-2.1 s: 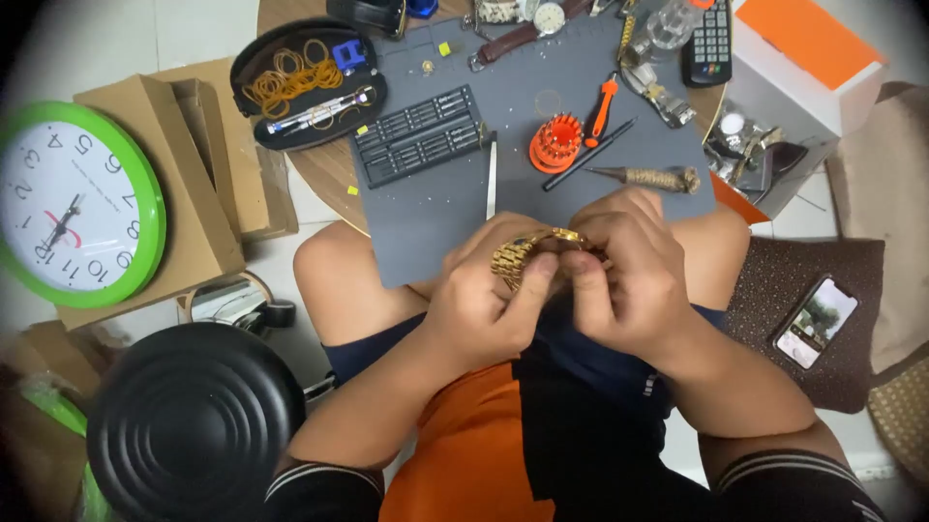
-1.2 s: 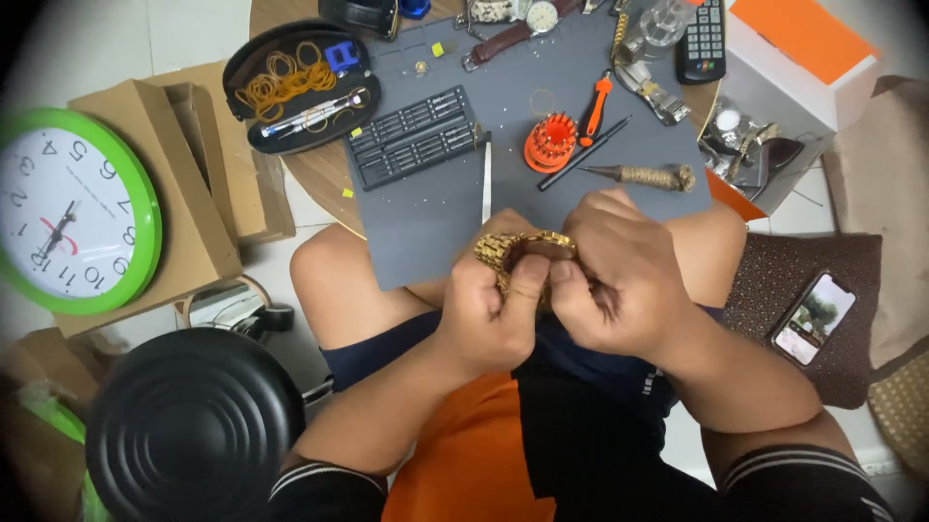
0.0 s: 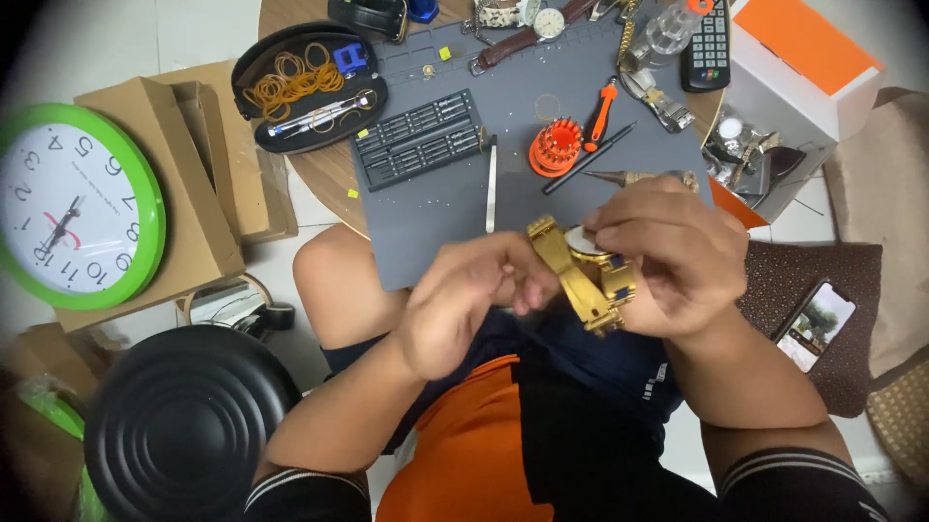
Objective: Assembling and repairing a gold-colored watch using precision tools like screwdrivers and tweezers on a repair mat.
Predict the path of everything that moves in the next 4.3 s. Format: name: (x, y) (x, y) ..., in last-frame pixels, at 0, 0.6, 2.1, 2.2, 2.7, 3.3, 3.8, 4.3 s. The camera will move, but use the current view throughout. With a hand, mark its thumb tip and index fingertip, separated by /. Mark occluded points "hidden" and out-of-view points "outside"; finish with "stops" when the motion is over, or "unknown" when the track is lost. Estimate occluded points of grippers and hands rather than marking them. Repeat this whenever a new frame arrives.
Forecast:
gold metal-band watch: (586, 273) (602, 303) (533, 280) (506, 230) (370, 36) (324, 70) (325, 62) (325, 62)
leather-strap watch: (547, 23) (547, 23) (547, 23) (547, 23) (547, 23) (547, 23) (547, 23) (550, 67)
left hand: (498, 265)/(548, 287) (578, 309)/(579, 262) (517, 256)/(534, 240) (499, 231)/(492, 206) (335, 29)/(322, 22) (291, 77)/(286, 57) (461, 227)/(488, 202) (405, 273)/(417, 258)
right hand: (578, 248)/(606, 237) (584, 289)/(625, 269) (559, 251)/(535, 238) (535, 238)/(539, 207) (562, 249)/(563, 226) (586, 225)/(591, 210) (590, 44)/(582, 16) (579, 31)/(563, 22)

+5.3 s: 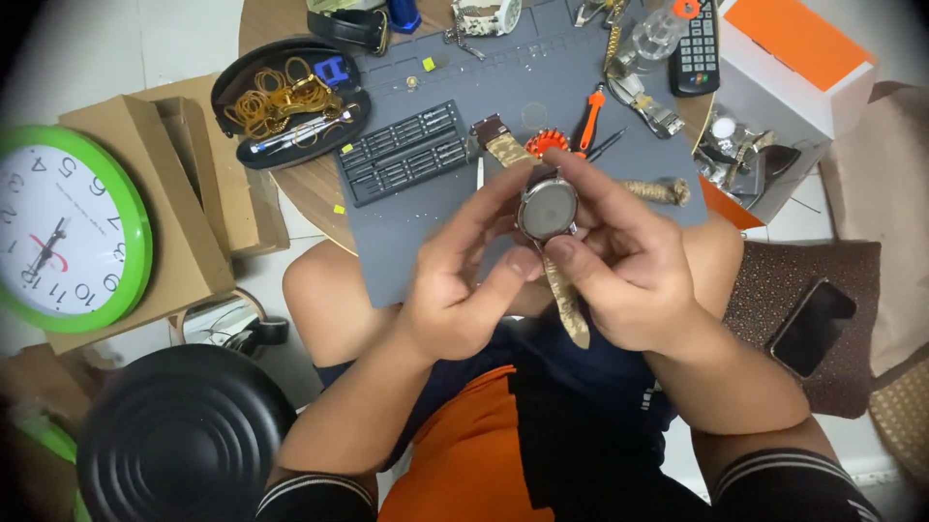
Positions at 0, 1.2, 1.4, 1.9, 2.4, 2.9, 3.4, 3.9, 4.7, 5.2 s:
leather-strap watch: (547, 207) (549, 225) (546, 227) (533, 224) (541, 213) (499, 236) (417, 247) (494, 259) (482, 218) (479, 188)
twine-wrapped pointed tool: (649, 190) (649, 190) (649, 190) (649, 190) (649, 190) (649, 190) (627, 183) (601, 223) (627, 176) (635, 161)
left hand: (529, 263)/(529, 173) (521, 264)/(528, 178) (518, 271)/(524, 181) (512, 229)/(529, 209) (529, 213)/(549, 208) (496, 231)/(508, 240) (422, 254)/(422, 237) (532, 283)/(506, 242) (492, 230)/(470, 212) (489, 193)/(474, 182)
right hand: (555, 252)/(556, 158) (569, 278)/(574, 172) (563, 278)/(575, 178) (548, 270)/(555, 183) (559, 212)/(557, 188) (518, 245)/(515, 225) (611, 201)/(619, 172) (597, 226)/(598, 203) (598, 191)/(601, 168) (580, 184)/(563, 176)

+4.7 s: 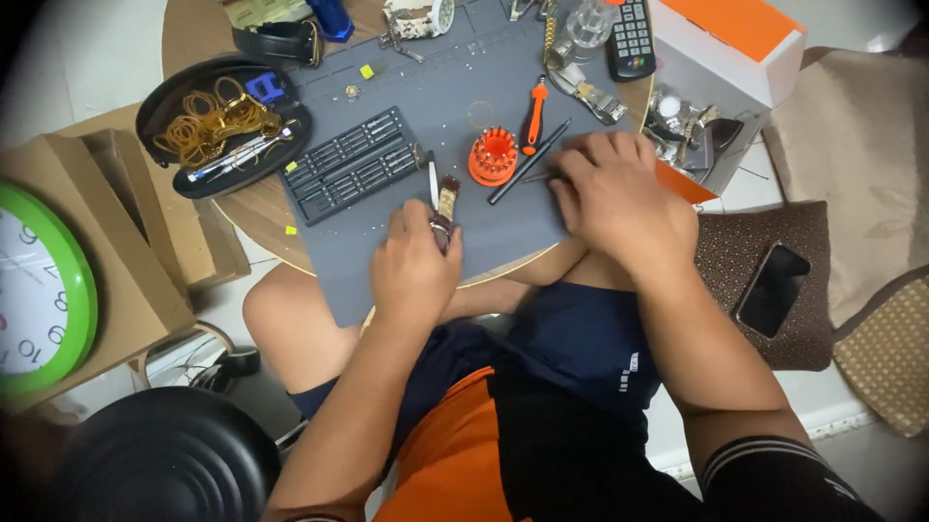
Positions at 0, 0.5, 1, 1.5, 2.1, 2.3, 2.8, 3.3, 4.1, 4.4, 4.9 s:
leather-strap watch: (440, 228) (433, 198) (460, 237) (450, 242) stops
slim black precision screwdriver: (528, 162) (528, 162) (523, 171) (521, 186) (567, 243) (540, 272) (524, 287) (526, 290) (524, 290) stops
left hand: (452, 238)/(428, 223) (444, 202)/(427, 193) (484, 245)/(455, 206) (482, 249)/(445, 213) (475, 259)/(452, 225) stops
right hand: (555, 188)/(555, 164) (535, 183)/(517, 176) (533, 167)/(531, 157) (517, 189)/(518, 175) (565, 240)/(560, 226) (526, 272)/(515, 263) (506, 287)/(499, 275) (509, 291)/(504, 277) (506, 286)/(497, 270) (503, 286)/(497, 270) (497, 291)/(490, 273)

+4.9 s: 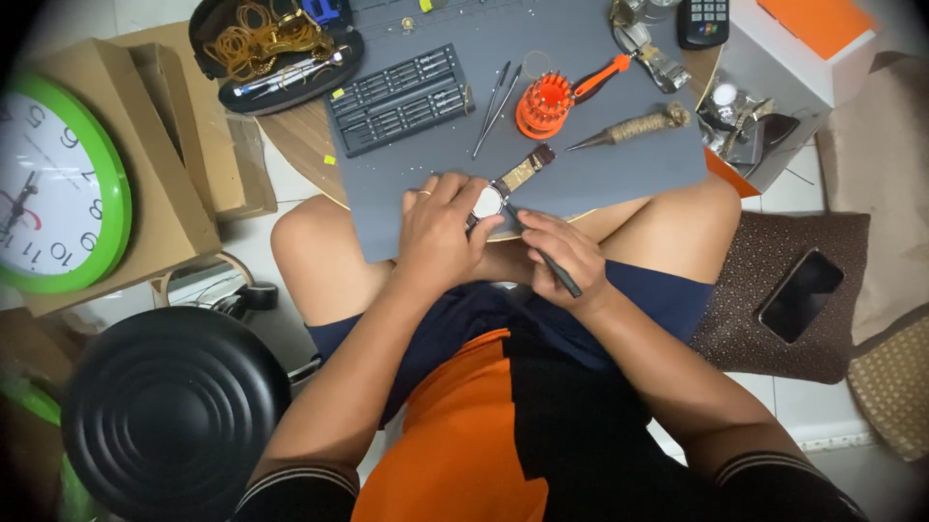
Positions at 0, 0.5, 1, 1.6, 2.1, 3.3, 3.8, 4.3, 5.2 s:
slim black precision screwdriver: (547, 257) (552, 250) (559, 245) (540, 255) (547, 241) (536, 228) (530, 223) (530, 222) hidden
left hand: (504, 220)/(488, 186) (506, 218)/(487, 187) (499, 224)/(488, 185) (498, 218)/(496, 173) (507, 214)/(490, 173) (508, 209)/(486, 177) (507, 210)/(484, 173) (508, 209)/(488, 177) (409, 286)/(293, 182)
right hand: (530, 250)/(523, 233) (536, 243)/(526, 227) (533, 237)/(529, 226) (545, 256)/(522, 230) (546, 258)/(535, 219) (538, 248)/(526, 212) (538, 244)/(525, 215) (538, 240)/(522, 216) (888, 271)/(899, 244)

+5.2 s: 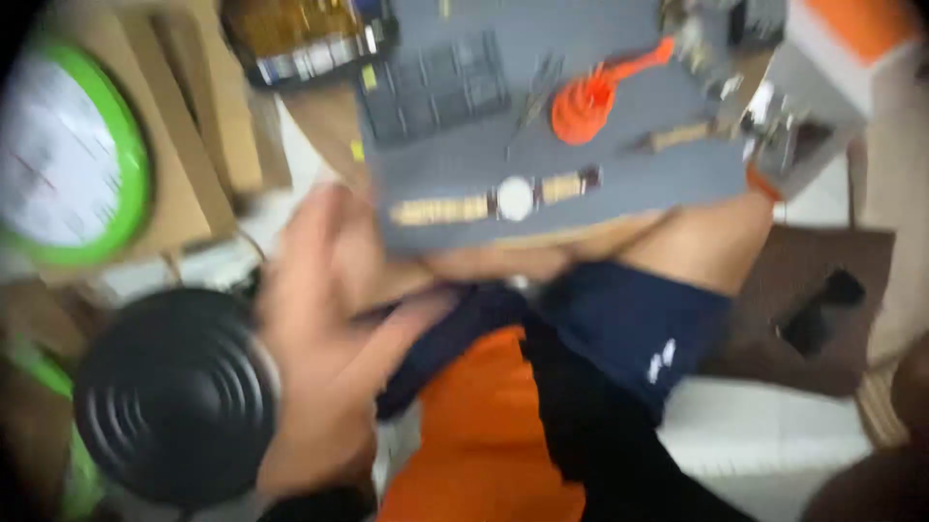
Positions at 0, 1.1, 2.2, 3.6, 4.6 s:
leather-strap watch: (514, 199) (514, 199) (518, 220) (512, 214) (512, 213)
slim black precision screwdriver: hidden (681, 248) (579, 265) (581, 261) (568, 265)
left hand: (437, 299)/(337, 190) (450, 352)/(484, 302) (523, 254)/(484, 201) (503, 273)/(508, 228) (413, 371)/(396, 349)
right hand: (896, 318)/(908, 292) (680, 275)/(688, 235) (580, 278)/(565, 244) (586, 274)/(571, 237) (572, 286)/(561, 245)

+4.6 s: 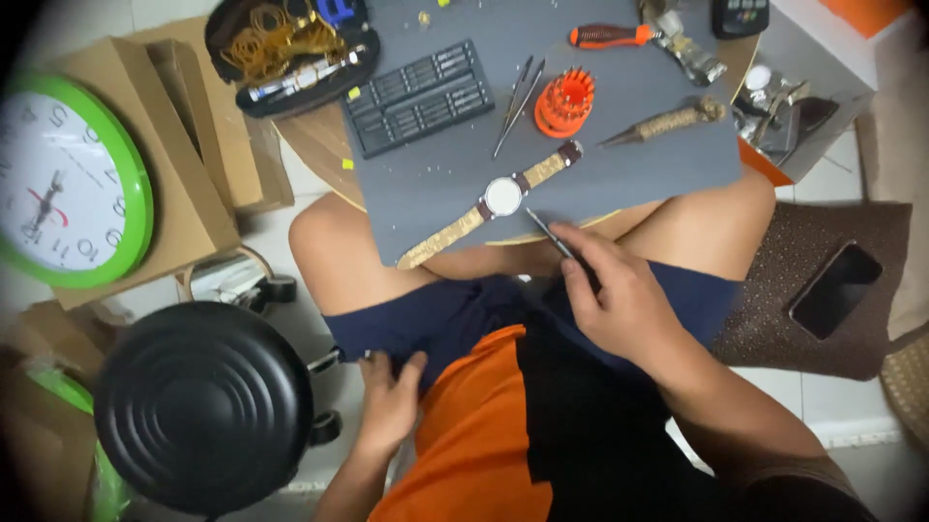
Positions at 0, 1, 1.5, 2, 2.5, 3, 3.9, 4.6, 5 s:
leather-strap watch: (502, 196) (502, 196) (502, 196) (502, 196) (502, 196) (504, 197) (522, 208) stops
slim black precision screwdriver: (562, 246) (564, 246) (566, 239) (568, 243) (556, 245) (547, 234) (557, 235) stops
left hand: (418, 361)/(401, 340) (449, 429)/(477, 391) (481, 339)/(503, 300) (469, 316)/(486, 325) (474, 241)/(468, 257) (498, 221)/(492, 225) (522, 260)/(520, 255) (532, 261)/(527, 256) (533, 262)/(530, 256)

